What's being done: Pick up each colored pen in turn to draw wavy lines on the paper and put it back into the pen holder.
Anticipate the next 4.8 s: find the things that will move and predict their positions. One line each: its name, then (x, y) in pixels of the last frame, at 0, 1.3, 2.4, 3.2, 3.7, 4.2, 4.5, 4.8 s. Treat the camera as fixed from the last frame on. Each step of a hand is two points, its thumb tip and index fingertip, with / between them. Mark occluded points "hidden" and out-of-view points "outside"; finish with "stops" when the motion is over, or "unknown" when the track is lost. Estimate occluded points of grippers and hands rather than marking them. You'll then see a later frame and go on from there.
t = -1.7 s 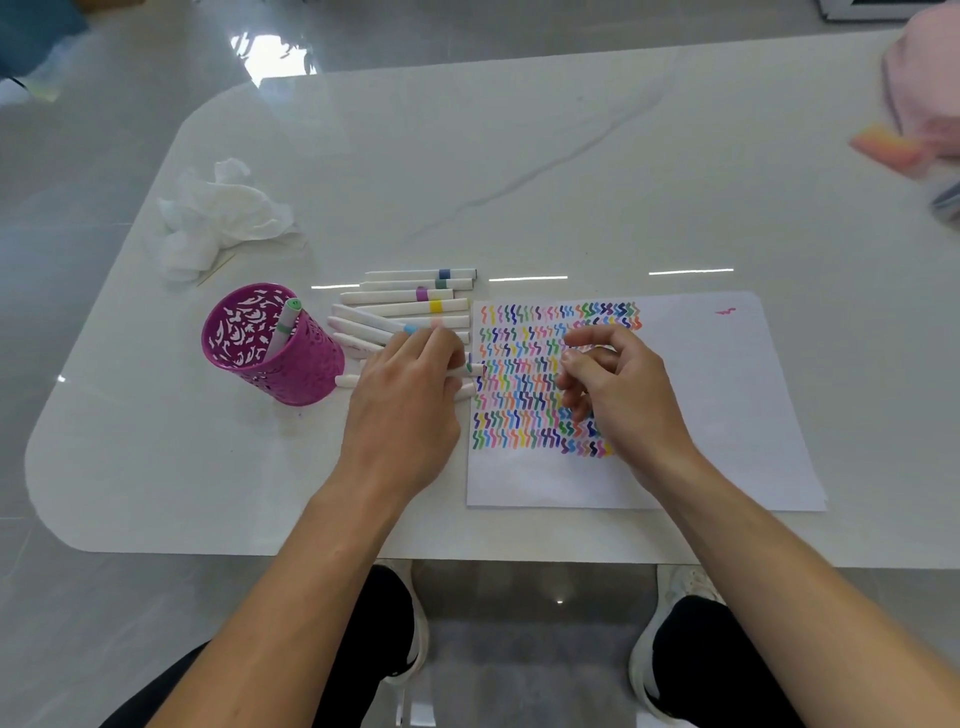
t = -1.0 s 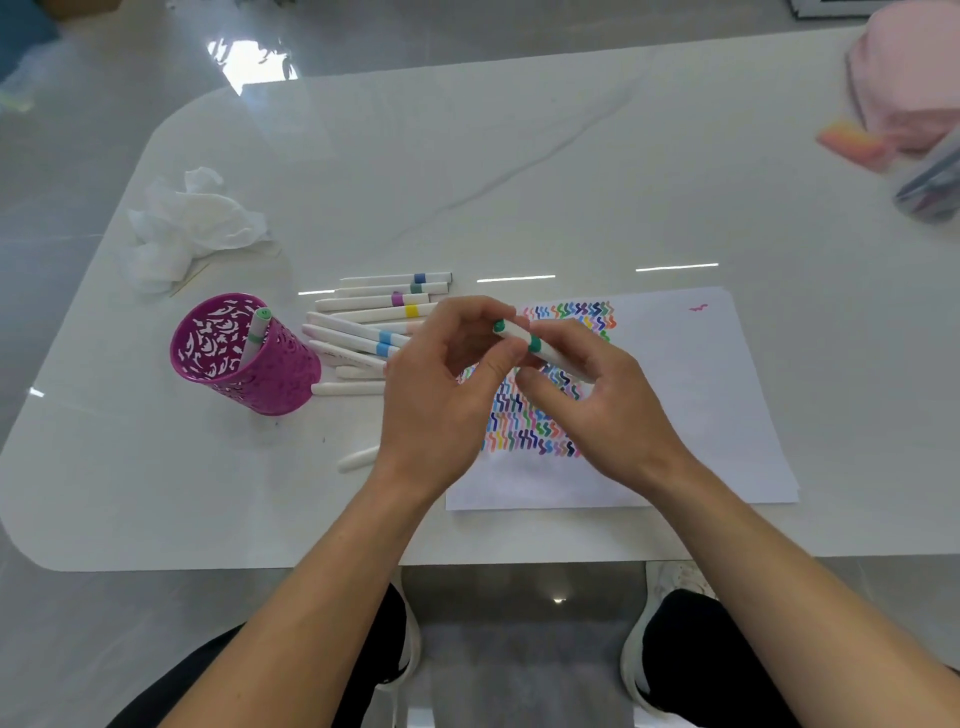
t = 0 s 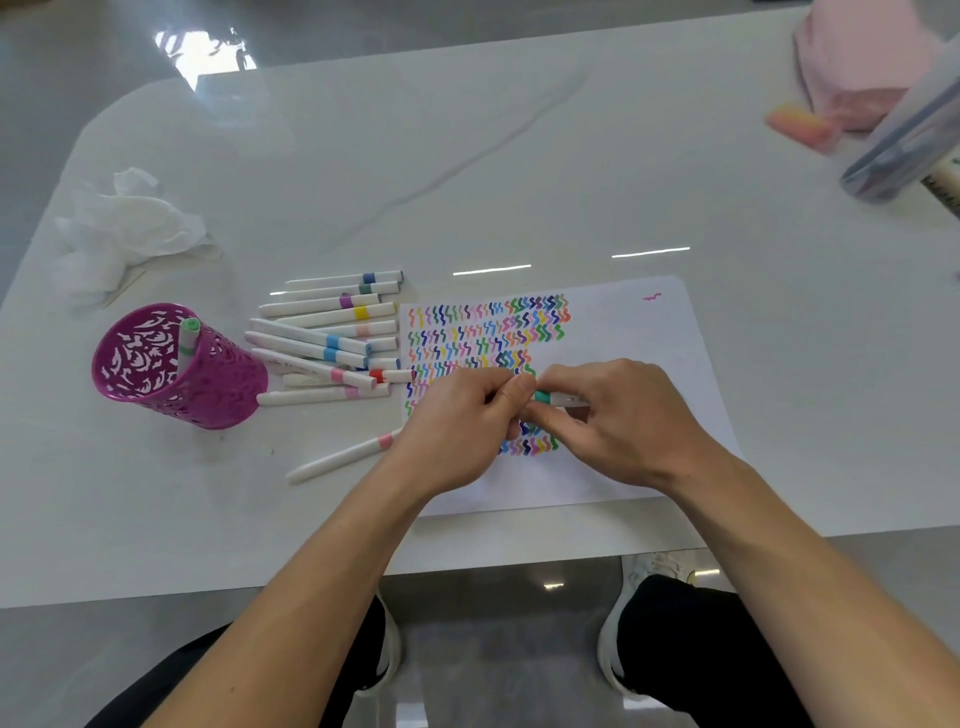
white marker with teal-green band: (561, 399) (598, 330) (615, 350) (617, 354) (626, 353) (619, 335) (612, 311) (613, 318)
white marker cap with teal-green end: (522, 393) (492, 363) (517, 388) (519, 388) (518, 388) (512, 377) (503, 376) (520, 371)
left hand: (524, 370)/(524, 418) (510, 354)/(511, 367) (520, 385)/(518, 385) (520, 385)/(516, 382) (519, 385)/(517, 385) (527, 374)/(528, 367) (533, 364)/(531, 371) (519, 366)/(525, 373)
right hand: (520, 398)/(533, 403) (595, 338)/(598, 317) (585, 336)/(603, 338) (582, 346)/(601, 347) (588, 343)/(608, 346) (579, 329)/(583, 316) (580, 316)/(568, 317) (590, 319)/(579, 326)

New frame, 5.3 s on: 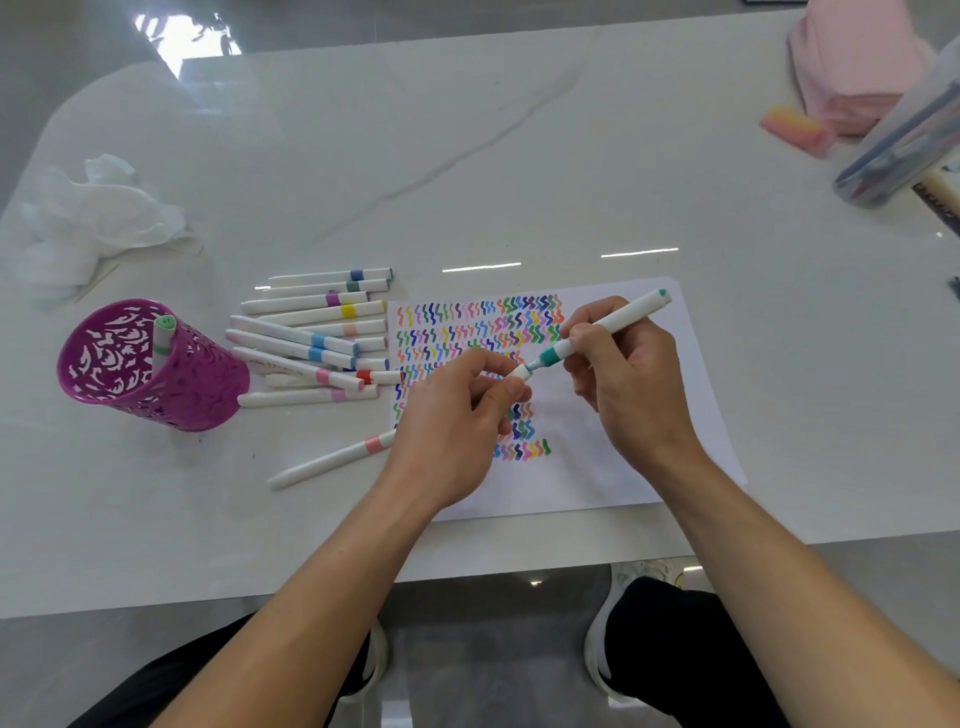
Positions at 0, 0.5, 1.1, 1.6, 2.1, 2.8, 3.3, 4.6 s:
white marker with teal-green band: (602, 327) (584, 337) (575, 357) (490, 333) (251, 299) (101, 328) (153, 344) (155, 336)
white marker with coral band: (336, 458) (336, 458) (336, 458) (336, 458) (336, 458) (336, 458) (336, 458) (422, 437)
white marker cap with teal-green end: (518, 374) (521, 377) (512, 390) (444, 335) (181, 264) (90, 316) (150, 328) (151, 328)
white marker cap with coral end: hidden (391, 438) (391, 438) (391, 438) (391, 438) (391, 438) (391, 438) (423, 362)
left hand: (520, 369)/(525, 372) (522, 374)/(536, 376) (509, 383)/(527, 393) (461, 333)/(464, 332) (205, 270)/(190, 236) (88, 313)/(108, 303) (153, 335)/(140, 301) (426, 358)/(435, 334)
right hand: (575, 330)/(564, 337) (564, 336)/(560, 345) (551, 356)/(544, 370) (532, 343)/(532, 381) (536, 339)/(532, 362) (504, 346)/(505, 370) (508, 345)/(506, 369) (494, 357)/(493, 382)

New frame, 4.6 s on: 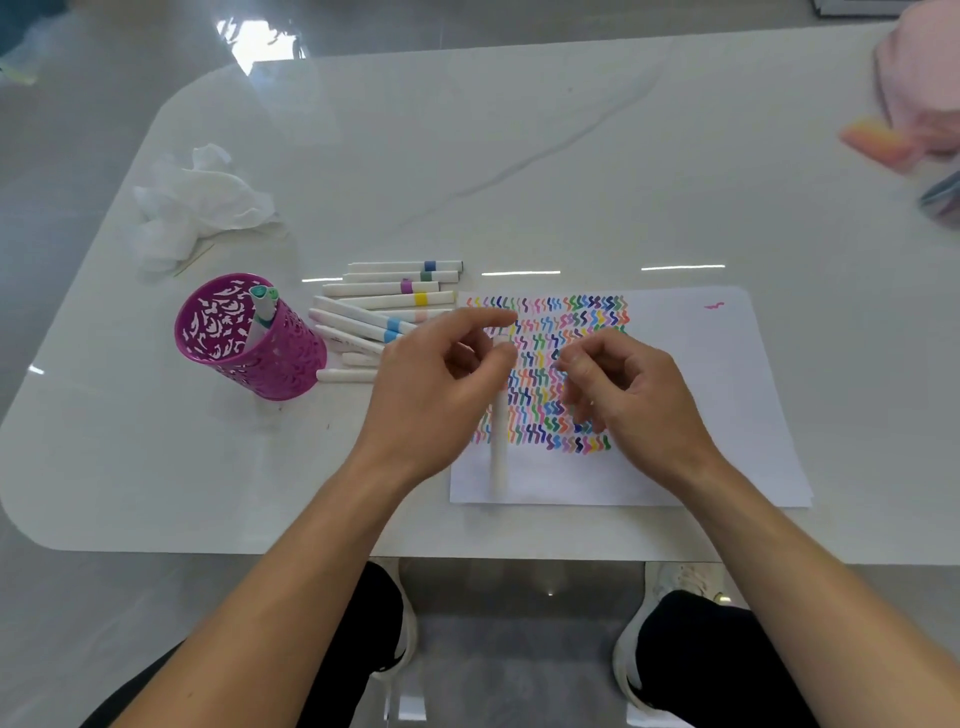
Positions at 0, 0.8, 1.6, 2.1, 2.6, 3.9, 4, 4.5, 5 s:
white marker with coral band: (499, 417) (618, 395) (645, 386) (669, 367) (678, 339) (690, 352) (690, 353) (692, 359) (711, 348)
white marker cap with coral end: (502, 347) (575, 387) (577, 365) (578, 351) (551, 368) (553, 379) (553, 378) (551, 379) (556, 372)
left hand: (506, 344)/(515, 322) (575, 376)/(580, 411) (602, 348)/(588, 398) (566, 326)/(566, 366) (558, 366)/(566, 373) (551, 372)/(563, 374) (550, 370)/(562, 373) (547, 367)/(559, 370) (555, 368)/(570, 367)
right hand: (566, 349)/(562, 373) (580, 397)/(582, 395) (608, 374)/(585, 366) (636, 352)/(644, 351) (638, 341)/(641, 322) (644, 330)/(654, 336) (645, 333)/(654, 338) (645, 344)/(656, 347) (651, 329)/(668, 331)

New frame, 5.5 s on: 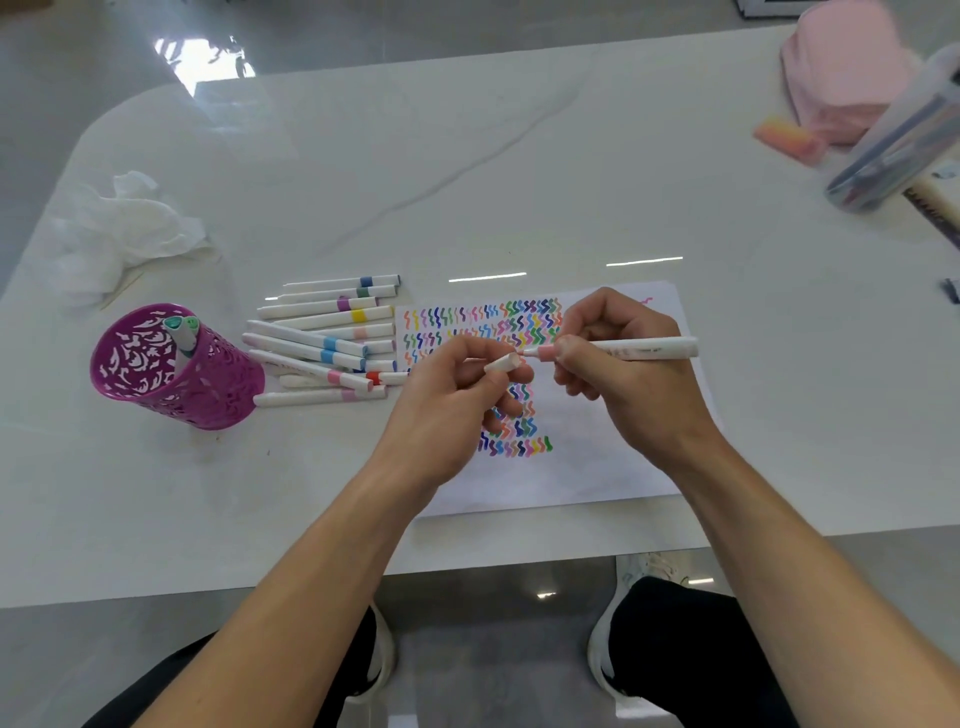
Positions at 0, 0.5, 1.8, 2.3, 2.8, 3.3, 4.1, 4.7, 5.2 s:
white marker with coral band: (615, 350) (600, 356) (532, 339) (410, 330) (94, 331) (162, 336) (180, 351) stops
white marker with pink band: (309, 368) (309, 368) (309, 368) (309, 368) (309, 368) (309, 368) (309, 368) (301, 366) (375, 332)
white marker cap with coral end: (502, 365) (504, 375) (462, 369) (346, 331) (5, 298) (150, 327) (178, 343) stops
white marker cap with pink end: (357, 383) (357, 383) (357, 383) (357, 383) (357, 383) (357, 383) (357, 383) (362, 390) (385, 320)
left hand: (501, 365)/(513, 358) (501, 378)/(515, 370) (460, 365)/(478, 375) (367, 319)/(370, 324) outside (136, 326)/(149, 289) (285, 361)/(280, 329) (368, 388)/(365, 370) (378, 327)/(375, 315)
right hand: (561, 344)/(565, 342) (550, 359)/(555, 362) (510, 326)/(491, 350) (483, 320)/(465, 354) (500, 358)/(481, 389) (490, 354)/(475, 387) (502, 351)/(485, 386) (527, 346)/(510, 380) (535, 342)/(516, 374)

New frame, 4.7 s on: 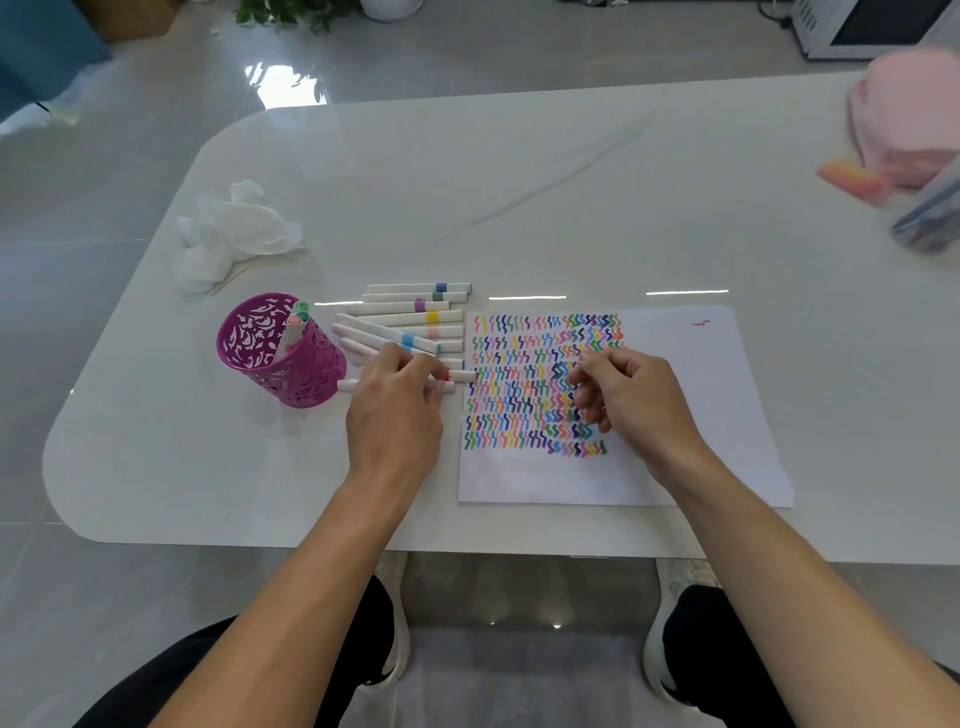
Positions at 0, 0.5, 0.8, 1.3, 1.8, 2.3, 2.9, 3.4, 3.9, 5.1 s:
white marker with pink band: (382, 357) (462, 329) (534, 361) (602, 387) (615, 409) (622, 410) (627, 377) (645, 362) (644, 369) (642, 376)
white marker cap with pink end: (434, 383) (473, 319) (514, 330) (556, 363) hidden hidden hidden hidden hidden hidden
left hand: (442, 380)/(440, 365) (469, 323)/(467, 313) (515, 332)/(512, 304) (557, 362)/(561, 358) (594, 382)/(581, 422) (596, 376)/(580, 421) (562, 349)/(550, 388) (566, 386)/(567, 363) (564, 398)/(562, 375) (560, 398)/(563, 376)
right hand: (590, 355)/(572, 384) (598, 351)/(578, 379) (587, 349)/(579, 352) (571, 372)/(565, 375) (583, 406)/(606, 426) (589, 399)/(587, 415) (612, 373)/(618, 354) (653, 355)/(610, 329) (607, 353)/(611, 343) (602, 366)/(626, 376)

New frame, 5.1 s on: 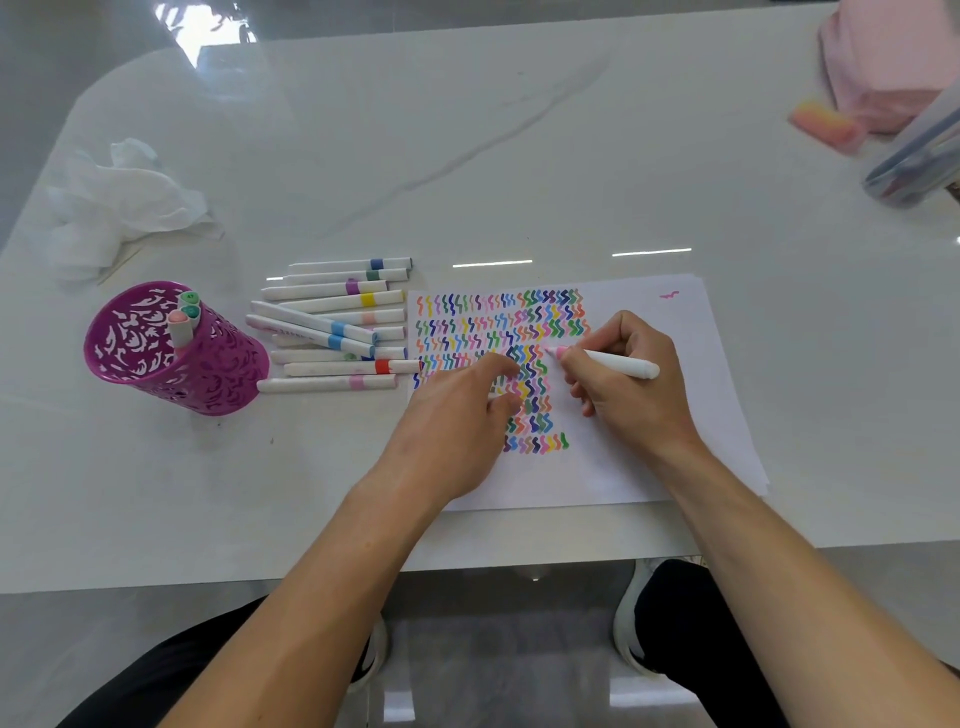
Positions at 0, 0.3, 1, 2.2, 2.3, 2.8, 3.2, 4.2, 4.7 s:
white marker with pink band: (605, 360) (623, 352) (616, 326) (580, 354) (580, 354) (415, 293) (150, 281) (159, 322) (156, 323)
white marker cap with pink end: hidden hidden (480, 361) (510, 386) (510, 382) (366, 278) (100, 226) (153, 312) (157, 314)
left hand: (516, 387)/(519, 362) (516, 388)/(518, 363) (489, 356)/(498, 351) (519, 385)/(534, 376) (518, 381)/(528, 370) (395, 279)/(386, 272) (105, 249)/(88, 182) (173, 350)/(145, 303) (301, 351)/(303, 329)
right hand: (561, 350)/(588, 359) (573, 338)/(605, 352) (585, 314)/(565, 328) (544, 346)/(539, 372) (543, 344)/(536, 371) (547, 319)/(548, 331) (552, 318)/(558, 311) (536, 321)/(535, 312) (551, 321)/(550, 312)

